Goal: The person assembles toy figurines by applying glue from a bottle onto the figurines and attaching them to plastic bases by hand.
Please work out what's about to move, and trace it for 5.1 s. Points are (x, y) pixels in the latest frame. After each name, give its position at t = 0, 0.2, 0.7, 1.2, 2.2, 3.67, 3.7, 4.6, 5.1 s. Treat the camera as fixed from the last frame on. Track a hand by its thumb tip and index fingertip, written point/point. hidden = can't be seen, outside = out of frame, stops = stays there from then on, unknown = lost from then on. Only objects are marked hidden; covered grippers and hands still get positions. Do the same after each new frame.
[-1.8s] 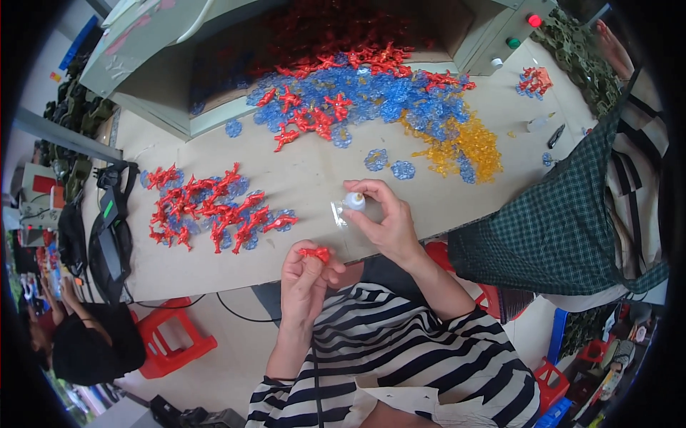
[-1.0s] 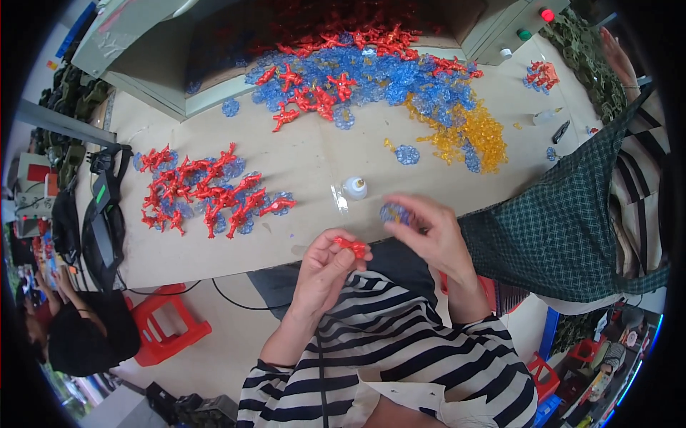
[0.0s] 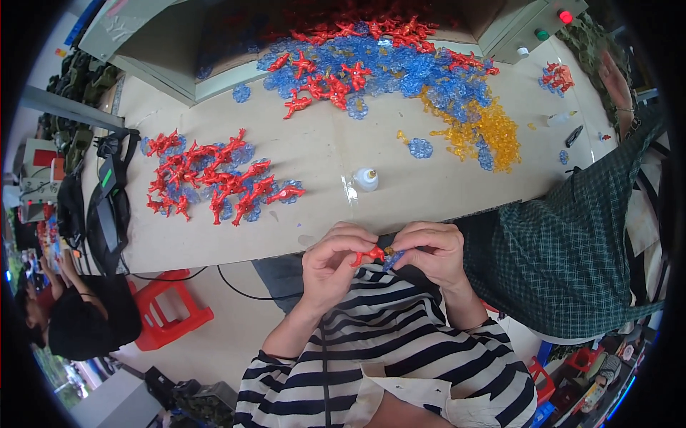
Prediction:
glue bottle with yellow nozzle: (366, 180) (366, 180) (366, 180) (366, 180) (366, 180) (366, 180) (366, 180) (364, 181) (396, 179)
translucent blue plastic base: (393, 259) (392, 260) (387, 263) (372, 276) (374, 284) hidden hidden hidden hidden
bunch of red figurines on blue bases: (212, 178) (212, 178) (212, 178) (212, 178) (212, 178) (203, 177) (202, 178) (179, 172) (179, 172)
left hand: (363, 252)/(368, 246) (365, 254)/(371, 248) (365, 253)/(371, 250) (366, 264)/(359, 257) (369, 269)/(368, 268) (300, 207)/(285, 186) (304, 203)/(291, 178) (257, 101)/(246, 92) (356, 142)/(350, 119)
right hand: (391, 260)/(394, 247) (392, 260)/(393, 246) (386, 266)/(390, 251) (377, 282)/(382, 265) (378, 284)/(382, 271) (376, 205)/(390, 169) (370, 203)/(385, 165) (365, 197)/(371, 169) (387, 188)/(392, 164)

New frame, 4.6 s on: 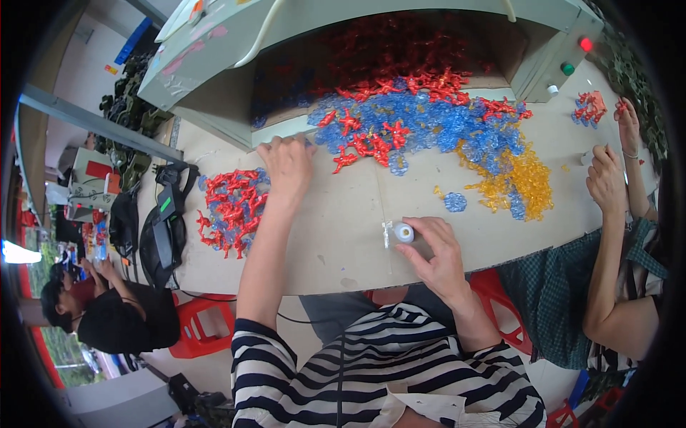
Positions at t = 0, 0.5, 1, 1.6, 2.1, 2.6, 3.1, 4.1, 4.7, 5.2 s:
glue bottle with yellow nozzle: (403, 232) (431, 231) (443, 269) (426, 284) (430, 286) (427, 256) (363, 241) stops
red toy figurine: hidden (403, 188) (383, 253) (373, 271) (377, 273) (367, 276) (337, 283) (336, 286) (375, 286) (378, 296)
translucent blue plastic base: hidden hidden hidden hidden hidden hidden hidden (398, 193) (394, 274) (401, 297)
left hand: (310, 151)/(300, 142) (398, 195)/(393, 175) (378, 255)/(384, 234) (367, 269)/(381, 250) (370, 273)/(385, 249) (361, 283)/(375, 244) (341, 291)/(343, 249) (338, 292)/(342, 262) (372, 291)/(385, 271) (379, 300)/(376, 289)
right hand: (404, 246)/(410, 221) (424, 239)/(429, 217) (427, 277)/(439, 247) (413, 289)/(422, 265) (415, 291)/(423, 268) (417, 267)/(420, 243) (361, 250)/(354, 229) (410, 196)/(412, 177) (401, 289)/(395, 261) (414, 298)/(414, 278)

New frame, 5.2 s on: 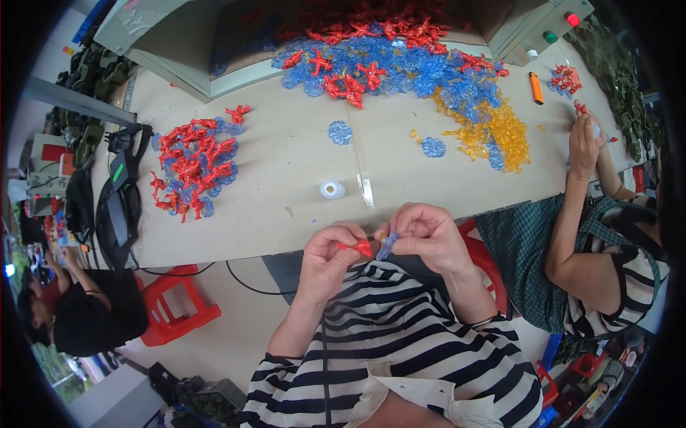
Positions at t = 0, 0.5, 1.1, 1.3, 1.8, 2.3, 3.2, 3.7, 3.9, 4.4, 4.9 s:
glue bottle with yellow nozzle: (331, 190) (331, 190) (331, 190) (331, 190) (331, 190) (331, 190) (331, 190) (358, 188) (383, 182) (403, 184) (429, 184)
red toy figurine: (359, 248) (368, 253) (374, 257) (371, 254) (363, 261) (372, 271) (337, 267) (269, 204) (247, 183) stops
translucent blue plastic base: (387, 246) (387, 258) (387, 263) (383, 262) (377, 270) (376, 285) (359, 269) (279, 205) (254, 183) stops
translucent blue plastic base: (340, 133) (340, 133) (340, 133) (340, 133) (340, 133) (340, 133) (340, 133) (340, 133) (340, 133) (349, 157) (407, 155)
left hand: (357, 254)/(353, 242) (366, 257)/(362, 254) (369, 257)/(374, 249) (368, 256)/(371, 246) (366, 263)/(356, 261) (372, 273)/(365, 275) (341, 265)/(339, 262) (303, 159)/(290, 134) (355, 93)/(338, 73) (351, 156)/(348, 130) (380, 139)/(392, 111)
right hand: (397, 249)/(395, 227) (393, 254)/(395, 222) (396, 257)/(395, 235) (394, 261)/(395, 242) (379, 276)/(382, 260) (378, 287)/(384, 273) (366, 274)/(368, 250) (351, 201)/(352, 176) (376, 193)/(378, 174) (392, 195)/(397, 175) (418, 193)/(427, 172)

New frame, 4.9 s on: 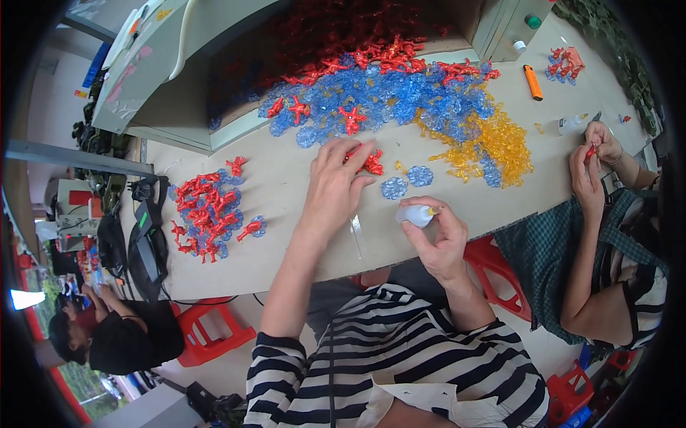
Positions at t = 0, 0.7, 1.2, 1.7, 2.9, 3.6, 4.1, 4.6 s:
glue bottle with yellow nozzle: (415, 215) (387, 240) (371, 270) (392, 283) (383, 287) (385, 287) (403, 262) (367, 220)
red toy figurine: hidden (323, 247) (344, 274) (327, 265) stops
red toy figurine: (372, 164) (353, 188) stops
left hand: (365, 174)/(372, 146) (322, 250)/(314, 218) (337, 274)/(342, 256) (319, 267)/(330, 258) (327, 269)/(337, 251) (325, 268)/(343, 254) (322, 266)/(340, 254) (318, 266)/(332, 255)
right hand: (407, 224)/(413, 202) (380, 249)/(381, 223) (359, 274)/(361, 246) (377, 291)/(382, 263) (371, 296)/(373, 267) (374, 293)/(376, 269) (388, 271)/(389, 243) (391, 223)/(389, 201)

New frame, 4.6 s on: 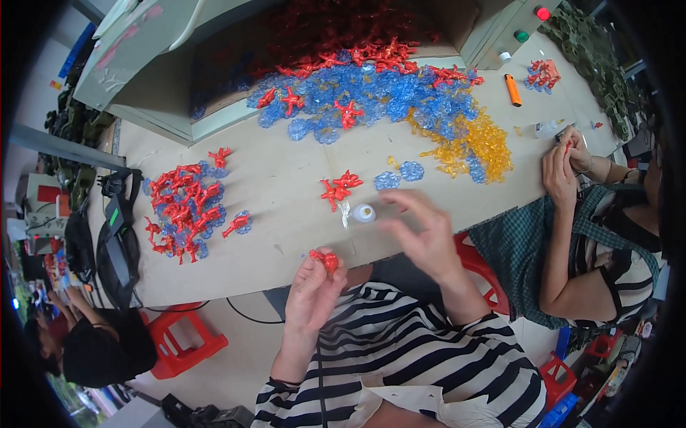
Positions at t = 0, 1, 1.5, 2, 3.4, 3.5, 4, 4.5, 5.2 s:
red toy figurine: (326, 260) (361, 267) (363, 279) (367, 282) (353, 294) (355, 293) (350, 291) (346, 285) (360, 291)
translucent blue plastic base: hidden (380, 256) (393, 282) (387, 284) (362, 306) (361, 306) (360, 304) (358, 297) (374, 302)
left hand: (314, 261)/(327, 250) (349, 263)/(365, 255) (357, 277)/(363, 269) (358, 278)/(364, 274) (351, 297)/(353, 293) (343, 294)/(348, 293) (350, 292)/(350, 289) (351, 285)/(347, 285) (369, 294)/(369, 286)
right hand: (388, 216)/(389, 193) (394, 262)/(386, 243) (400, 282)/(397, 268) (387, 285)/(389, 273) (365, 310)/(372, 294) (364, 311)/(372, 295) (364, 307)/(372, 294) (363, 300)/(371, 286) (375, 294)/(377, 288)

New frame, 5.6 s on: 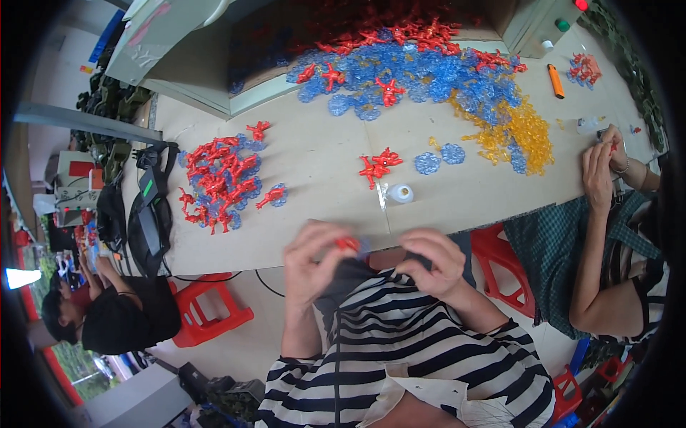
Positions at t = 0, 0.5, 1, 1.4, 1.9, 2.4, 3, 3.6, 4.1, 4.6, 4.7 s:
glue bottle with yellow nozzle: (400, 194) (403, 199) (432, 238) (429, 253) (433, 252) (434, 253) (402, 200) (397, 198) stops
red toy figurine: (346, 244) (284, 206) stops
translucent blue plastic base: (361, 247) (292, 206) stops
red toy figurine: (371, 171) (375, 174) (360, 225) (362, 233) (369, 234) (370, 234) (364, 235) (361, 235) (361, 237) (358, 244) (362, 246)
red toy figurine: (389, 91) (389, 91) (389, 91) (389, 91) (389, 91) (389, 91) (389, 91) (388, 95) (382, 134) stops
translucent blue plastic base: hidden hidden hidden hidden hidden hidden hidden hidden (386, 106) (410, 110) (442, 157)
left hand: (355, 256)/(355, 245) (375, 183)/(370, 164) (355, 228)/(355, 201) (350, 230)/(368, 210) (357, 231)/(374, 209) (358, 230)/(376, 209) (350, 233)/(366, 211) (347, 232)/(362, 212) (347, 235)/(362, 215) (345, 242)/(360, 230) (351, 243)/(364, 232)
right hand: (395, 264)/(403, 248) (400, 209)/(408, 183) (418, 245)/(429, 215) (413, 260)/(422, 231) (419, 261)/(426, 231) (420, 260)/(425, 235) (400, 210)/(402, 187) (401, 94)/(401, 83) (393, 103)/(385, 94) (421, 120)/(409, 97) (448, 167)/(437, 143)

